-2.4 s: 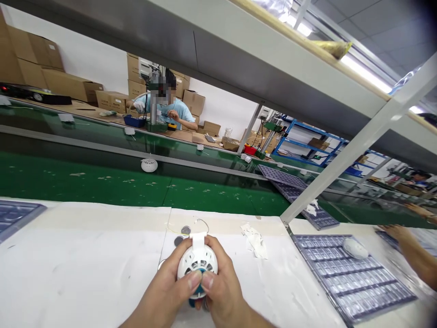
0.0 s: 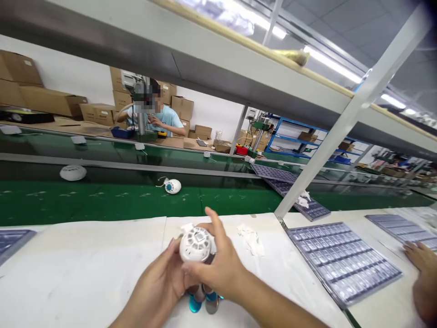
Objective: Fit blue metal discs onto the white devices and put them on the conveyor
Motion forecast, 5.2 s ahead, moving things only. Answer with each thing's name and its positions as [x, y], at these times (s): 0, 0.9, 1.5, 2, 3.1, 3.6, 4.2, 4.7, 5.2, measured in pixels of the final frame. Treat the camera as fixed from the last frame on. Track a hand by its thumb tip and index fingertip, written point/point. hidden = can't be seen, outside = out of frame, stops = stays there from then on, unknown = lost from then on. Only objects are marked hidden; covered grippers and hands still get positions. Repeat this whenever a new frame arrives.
white round device: [195, 244] [178, 254] [180, 258] [181, 258] [173, 256] [165, 234] [165, 207] stops
white round device: hidden hidden [332, 237] [332, 237] [332, 237] [341, 228] [194, 242] [161, 245] [169, 247]
blue metal disc: hidden [194, 257] [189, 261] [190, 260] [168, 262] [162, 235] [155, 212] [149, 195] hidden
left hand: [182, 239]/[194, 237] [174, 241]/[182, 231] [178, 247]/[182, 235] [178, 247]/[184, 234] [177, 247]/[182, 228] [170, 230]/[171, 224] [182, 236]/[195, 234] [162, 230]/[172, 233] [170, 234]/[178, 244]
right hand: [192, 264]/[210, 211] [197, 252]/[198, 254] [193, 262]/[189, 259] [196, 261]/[198, 259] [223, 221]/[217, 213] [338, 227]/[347, 227] [194, 259]/[208, 217] [194, 250]/[186, 250] [203, 241]/[198, 250]

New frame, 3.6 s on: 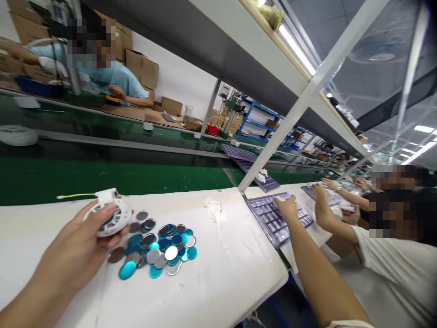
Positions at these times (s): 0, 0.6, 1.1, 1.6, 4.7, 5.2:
white round device: [109, 215] [108, 185] stops
white round device: [283, 197] [139, 218] [89, 225] [95, 226] [72, 147] [72, 147]
white round device: hidden hidden hidden hidden [283, 198] [163, 230]
blue metal disc: [106, 217] [94, 192] [83, 171] hidden hidden hidden
left hand: [120, 211]/[121, 205] [133, 215]/[151, 212] [105, 211]/[121, 214] [116, 214]/[129, 224] [103, 207]/[119, 206] [140, 223]/[155, 219]
right hand: [281, 197]/[286, 196] [149, 236]/[168, 194] [153, 229]/[143, 230] [162, 219]/[157, 227] [281, 195]/[286, 195] [159, 248]/[186, 195]

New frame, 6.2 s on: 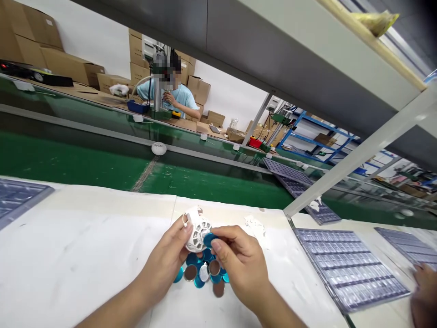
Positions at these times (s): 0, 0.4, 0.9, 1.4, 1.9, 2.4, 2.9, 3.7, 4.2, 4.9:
white round device: [198, 232] [200, 236] [211, 251] [212, 251] [172, 202] outside stops
white round device: hidden hidden hidden hidden hidden [347, 238] [352, 236] [155, 207] [167, 219] [187, 229]
blue metal disc: [210, 241] [208, 244] [209, 263] [209, 261] hidden hidden hidden hidden hidden hidden
blue metal disc: hidden hidden hidden hidden hidden hidden hidden hidden [196, 206] [194, 236]
left hand: [194, 220]/[201, 211] [199, 227]/[206, 218] [205, 249]/[201, 227] [207, 246]/[205, 228] [169, 206]/[180, 204] [173, 209]/[181, 209] [184, 218]/[187, 215] [153, 194]/[166, 197] [167, 200]/[177, 212] [188, 215]/[194, 220]
right hand: [214, 242]/[209, 237] [213, 245]/[205, 239] [212, 256]/[200, 233] [211, 260]/[203, 237] [229, 218]/[222, 218] [260, 219]/[255, 213] [350, 232]/[358, 234] [196, 216]/[185, 216] [197, 203]/[199, 214] [199, 238]/[191, 233]

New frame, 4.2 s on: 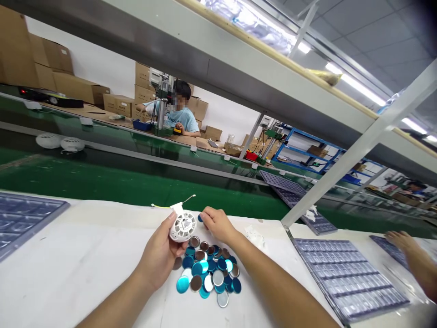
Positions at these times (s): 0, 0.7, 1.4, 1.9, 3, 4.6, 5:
white round device: [183, 226] [200, 235] [205, 239] [207, 246] [161, 167] stops
white round device: hidden hidden hidden hidden hidden [334, 240] [191, 238]
blue metal disc: [201, 218] [202, 244] [204, 251] [204, 259] hidden hidden hidden
left hand: [178, 211]/[187, 223] [197, 225]/[201, 230] [205, 240]/[203, 225] [211, 254]/[203, 231] [197, 227]/[191, 234] [203, 228]/[213, 238] [188, 218]/[204, 231]
right hand: [202, 215]/[203, 226] [207, 246]/[200, 241] [208, 249]/[205, 221] [217, 254]/[197, 227] [225, 221]/[223, 220] [319, 238]/[338, 228] [206, 231]/[208, 202]

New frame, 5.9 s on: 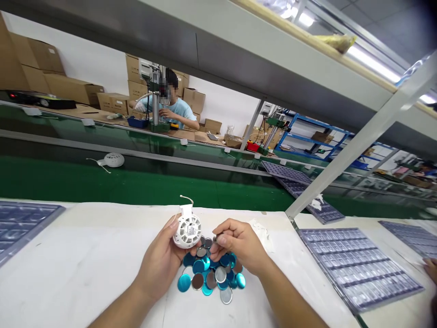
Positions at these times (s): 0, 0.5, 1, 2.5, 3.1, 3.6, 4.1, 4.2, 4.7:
white round device: [187, 231] [201, 234] [202, 240] [211, 250] [217, 248] [185, 215] [70, 153] stops
white round device: hidden hidden hidden hidden [357, 235] [357, 235] [356, 234] [354, 233] [175, 260]
blue metal disc: [217, 239] [226, 234] [221, 237] [211, 260] [218, 256] [182, 206] [149, 190] [140, 186] [70, 152]
left hand: [184, 218]/[193, 221] [202, 230]/[200, 218] [204, 231]/[202, 225] [207, 247]/[204, 230] [210, 253]/[215, 233] [177, 213]/[187, 212] [191, 221]/[187, 226] [188, 218]/[187, 225] [183, 218]/[206, 240]
right hand: [215, 234]/[213, 235] [222, 233]/[226, 248] [222, 243]/[216, 240] [210, 261]/[202, 236] [214, 264]/[207, 242] [296, 212]/[310, 202] [353, 230]/[362, 230] [347, 227]/[366, 225] [195, 273]/[217, 202]

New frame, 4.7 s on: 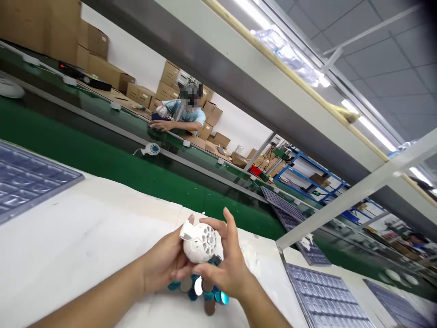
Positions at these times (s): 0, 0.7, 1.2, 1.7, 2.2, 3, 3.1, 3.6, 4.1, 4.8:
white round device: [200, 242] [176, 205] [202, 226] [209, 236] [211, 243] [218, 251] [216, 251] [182, 211] [193, 187] [193, 187]
blue metal disc: hidden hidden [223, 245] [210, 247] [210, 247] [213, 260] [211, 260] hidden hidden hidden
pile of blue and silver discs: [203, 289] [203, 289] [203, 289] [203, 289] [203, 289] [203, 289] [203, 289] [203, 289] [209, 269] [201, 250]
left hand: [197, 215]/[211, 241] [171, 198]/[178, 189] [198, 216]/[200, 211] [210, 229]/[208, 221] [214, 247]/[210, 228] [219, 246]/[221, 240] [220, 246]/[221, 241] [176, 207]/[185, 213] unknown
right hand: [200, 265]/[229, 209] [189, 235]/[183, 236] [227, 240]/[222, 244] [212, 248]/[212, 244] [212, 246]/[215, 235] [208, 264]/[201, 240] [207, 264]/[201, 240] [230, 225]/[220, 226] [219, 239]/[215, 232] [188, 275]/[200, 231]

